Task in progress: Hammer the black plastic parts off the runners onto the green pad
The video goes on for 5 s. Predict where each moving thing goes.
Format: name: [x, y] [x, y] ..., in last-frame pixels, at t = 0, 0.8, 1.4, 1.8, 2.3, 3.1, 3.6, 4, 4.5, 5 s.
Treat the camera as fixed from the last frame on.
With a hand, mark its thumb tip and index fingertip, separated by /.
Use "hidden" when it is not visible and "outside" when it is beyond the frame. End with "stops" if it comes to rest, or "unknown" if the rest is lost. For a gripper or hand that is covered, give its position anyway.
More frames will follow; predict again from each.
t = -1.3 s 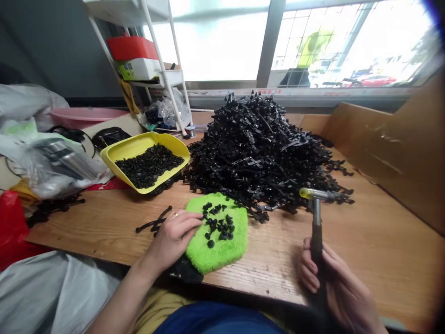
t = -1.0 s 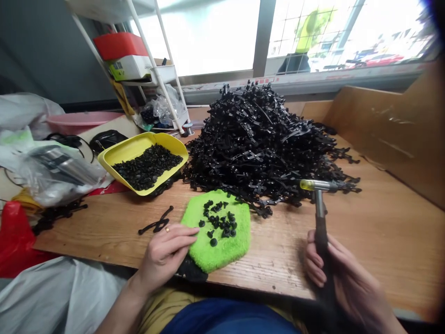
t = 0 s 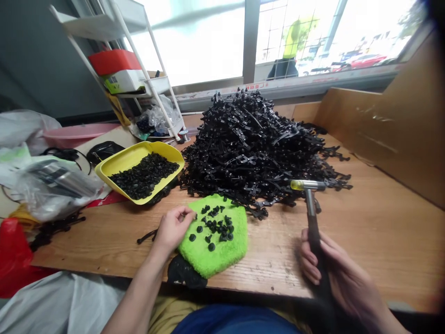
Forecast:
small hammer with yellow tip and black handle: [312, 223] [312, 222] [311, 223] [309, 221] [311, 223] [309, 223] [277, 230] [237, 229] [223, 232] [222, 234]
black plastic runner: [150, 235] [150, 235] [155, 232] [158, 224] [164, 233] [163, 240] [170, 239] [169, 240] [171, 240] [176, 238]
left hand: [195, 215]/[193, 218] [169, 206]/[170, 205] [164, 230]/[164, 231] [163, 226]/[166, 220] [172, 227]/[166, 214] [172, 232]/[170, 225] [180, 229]/[178, 227] stops
right hand: [318, 242]/[308, 238] [320, 244]/[310, 239] [318, 243]/[308, 239] [316, 242]/[306, 239] [317, 243]/[307, 240] [314, 241]/[305, 239] [289, 249]/[278, 246] [255, 245]/[246, 232] [241, 243]/[246, 251] [240, 244]/[247, 253]

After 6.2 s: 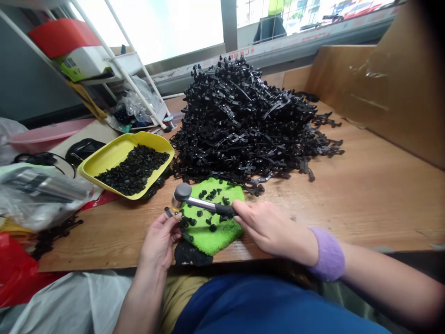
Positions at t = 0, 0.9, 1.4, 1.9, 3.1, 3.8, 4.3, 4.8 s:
small hammer with yellow tip and black handle: [216, 209] [227, 195] [222, 196] [208, 195] [218, 183] [222, 209] stops
black plastic runner: [180, 224] [180, 212] [179, 213] [178, 213] [186, 204] [182, 204] stops
left hand: [184, 215]/[179, 215] [186, 204]/[185, 206] [185, 204]/[185, 205] [186, 204]/[183, 203] [185, 201]/[179, 201] [184, 201]/[173, 207] stops
right hand: [236, 221]/[242, 224] [243, 204]/[248, 210] [239, 204]/[245, 210] [225, 199]/[233, 204] [232, 190]/[240, 198] [243, 210]/[251, 216] stops

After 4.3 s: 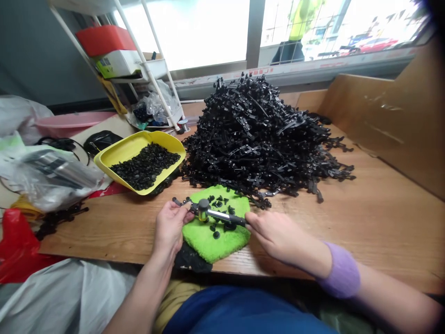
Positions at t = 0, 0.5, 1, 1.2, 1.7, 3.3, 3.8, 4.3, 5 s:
small hammer with yellow tip and black handle: [230, 218] [229, 217] [249, 195] [246, 199] [245, 195] [342, 200] [332, 217] [332, 215] [334, 219]
black plastic runner: [189, 205] [189, 204] [193, 218] [193, 220] [195, 219] hidden hidden hidden hidden
left hand: [193, 205]/[180, 208] [193, 205]/[181, 208] [200, 213]/[200, 211] [202, 213]/[203, 212] [202, 213]/[204, 212] unknown
right hand: [250, 224]/[257, 230] [250, 224]/[257, 229] [264, 205]/[257, 211] [261, 208]/[254, 212] [260, 205]/[256, 213] [349, 214]/[337, 226] [338, 232]/[329, 237] [339, 233]/[332, 236] [341, 235]/[335, 239]

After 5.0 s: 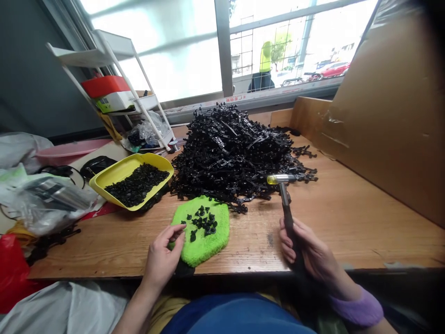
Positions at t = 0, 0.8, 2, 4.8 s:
small hammer with yellow tip and black handle: [287, 212] [286, 212] [293, 211] [307, 206]
left hand: [186, 234]/[188, 229] [181, 245]/[185, 236] [241, 182]/[238, 185] unknown
right hand: [292, 225]/[288, 229] [293, 226]/[288, 229] [299, 221]/[292, 225] [305, 217]/[300, 217]

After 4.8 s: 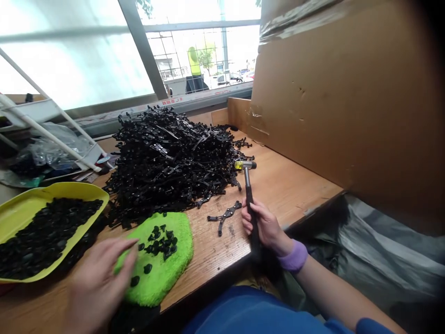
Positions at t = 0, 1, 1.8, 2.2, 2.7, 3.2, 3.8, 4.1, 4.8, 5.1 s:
small hammer with yellow tip and black handle: [249, 193] [257, 194] [248, 197] [242, 199] [228, 204] [163, 253] [158, 256] [160, 263] [167, 241] [165, 242]
black plastic runner: [225, 216] [232, 214] [101, 290] [111, 289] [110, 294] [108, 294] [105, 293] [108, 289] [115, 275] [115, 273]
right hand: [249, 204]/[247, 204] [256, 203]/[254, 203] [248, 211]/[244, 207] [244, 212]/[241, 209] [231, 216]/[229, 220] [180, 260]/[186, 265] [178, 258]/[188, 262] [181, 261]/[192, 264] [182, 245]/[183, 255] [179, 244]/[187, 253]

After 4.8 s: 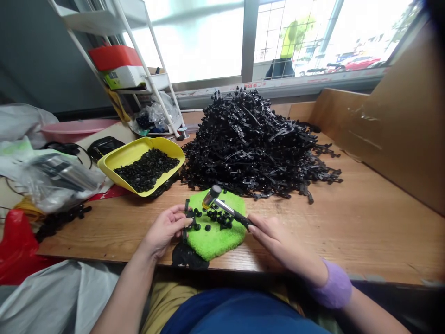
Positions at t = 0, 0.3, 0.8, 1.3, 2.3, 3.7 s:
small hammer with yellow tip and black handle: [236, 214] [231, 214] [223, 192] [219, 212] [242, 196] [225, 204]
left hand: [194, 219]/[192, 210] [196, 218]/[194, 209] [195, 218]/[193, 208] [196, 217]/[194, 210] [193, 217]/[196, 209] [198, 214]/[204, 212]
right hand: [250, 224]/[247, 233] [246, 222]/[248, 233] [237, 209]/[243, 216] [235, 218]/[243, 224] [256, 206]/[251, 213] [241, 207]/[248, 214]

